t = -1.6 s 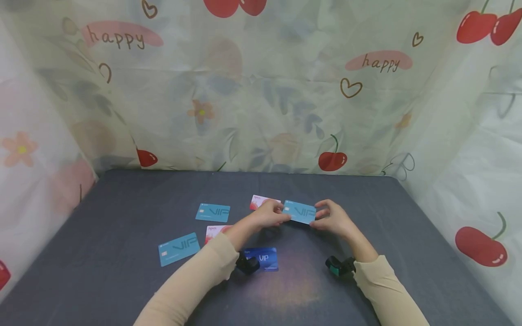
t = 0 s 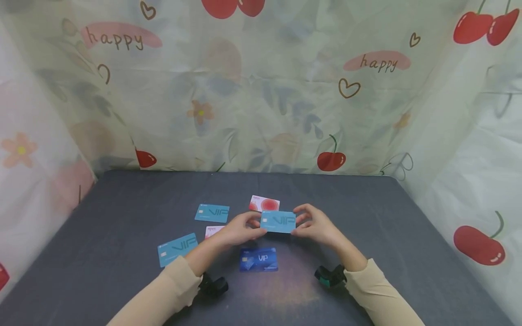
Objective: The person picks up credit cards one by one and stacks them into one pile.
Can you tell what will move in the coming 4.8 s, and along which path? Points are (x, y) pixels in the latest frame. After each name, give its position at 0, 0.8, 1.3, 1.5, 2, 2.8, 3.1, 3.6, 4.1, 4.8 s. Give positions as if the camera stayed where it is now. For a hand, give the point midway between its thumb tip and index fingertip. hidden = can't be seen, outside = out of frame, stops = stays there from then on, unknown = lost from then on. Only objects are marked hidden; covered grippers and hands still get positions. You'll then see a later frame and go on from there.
light blue VIP card: (278, 222) (266, 227) (262, 230) (261, 232) (258, 237) (257, 243) (258, 246) (258, 250) (258, 254) (258, 257)
left hand: (265, 222) (251, 223) (248, 226) (246, 228) (244, 234) (243, 240) (243, 242) (243, 246) (244, 252) (245, 256)
right hand: (293, 219) (281, 225) (277, 226) (276, 229) (273, 233) (273, 240) (272, 242) (272, 245) (273, 249) (273, 253)

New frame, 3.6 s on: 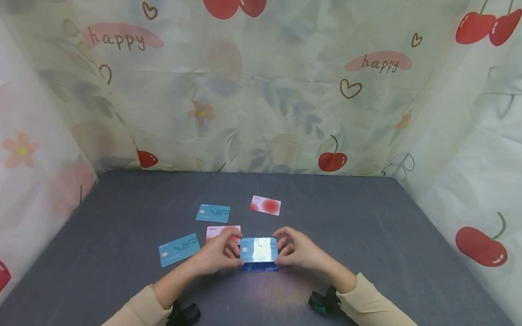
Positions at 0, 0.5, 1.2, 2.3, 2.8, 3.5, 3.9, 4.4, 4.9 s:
left hand: (244, 247) (245, 252) (246, 256) stops
right hand: (273, 245) (274, 249) (274, 253) stops

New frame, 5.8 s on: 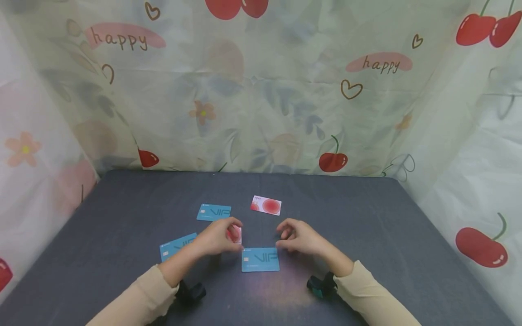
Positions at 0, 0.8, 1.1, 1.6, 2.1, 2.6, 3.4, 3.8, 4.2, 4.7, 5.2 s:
left hand: (244, 235) (248, 213) (251, 209) (255, 205) stops
right hand: (277, 236) (281, 220) (281, 216) (281, 210) (280, 207) stops

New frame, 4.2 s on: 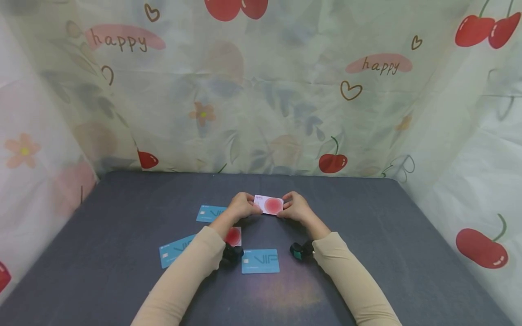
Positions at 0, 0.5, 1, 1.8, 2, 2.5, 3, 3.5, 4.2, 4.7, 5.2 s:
pink card with red circle: (268, 205) (268, 206) (267, 206) (267, 206) (268, 207) (266, 208) (264, 210) (262, 212) (261, 214) (260, 217) (259, 220)
left hand: (259, 204) (258, 205) (256, 205) (256, 202) (255, 203) (253, 205) (250, 208) (249, 209) (246, 212) (246, 215) (245, 218)
right hand: (280, 206) (280, 205) (279, 206) (279, 205) (279, 206) (278, 207) (277, 208) (276, 210) (275, 212) (273, 214) (272, 217)

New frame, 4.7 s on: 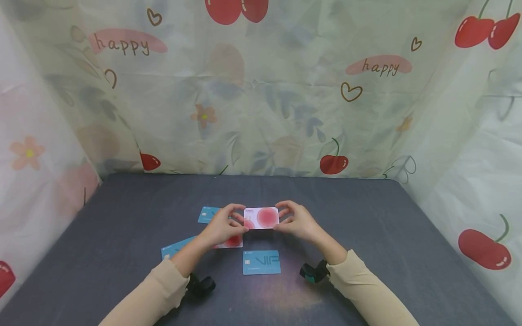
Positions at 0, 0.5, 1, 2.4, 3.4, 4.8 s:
pink card with red circle: (261, 218) (260, 221) (260, 224) (258, 233) (259, 239) (259, 247)
left hand: (247, 216) (246, 219) (246, 223) (244, 232) (244, 237) (245, 244)
right hand: (274, 215) (273, 218) (273, 221) (271, 229) (272, 235) (273, 242)

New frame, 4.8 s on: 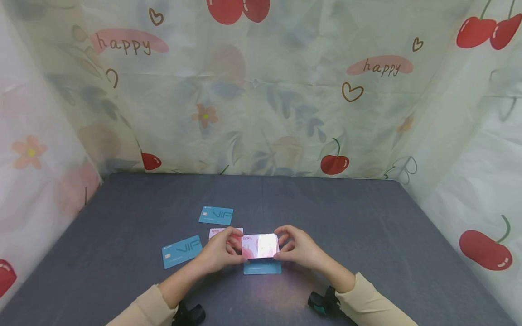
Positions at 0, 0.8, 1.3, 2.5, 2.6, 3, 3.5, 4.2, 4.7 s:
pink card with red circle: (260, 246) (261, 253) (262, 256) (263, 260) stops
left hand: (246, 244) (247, 250) (248, 254) (249, 258) stops
right hand: (274, 242) (275, 248) (276, 252) (277, 257) stops

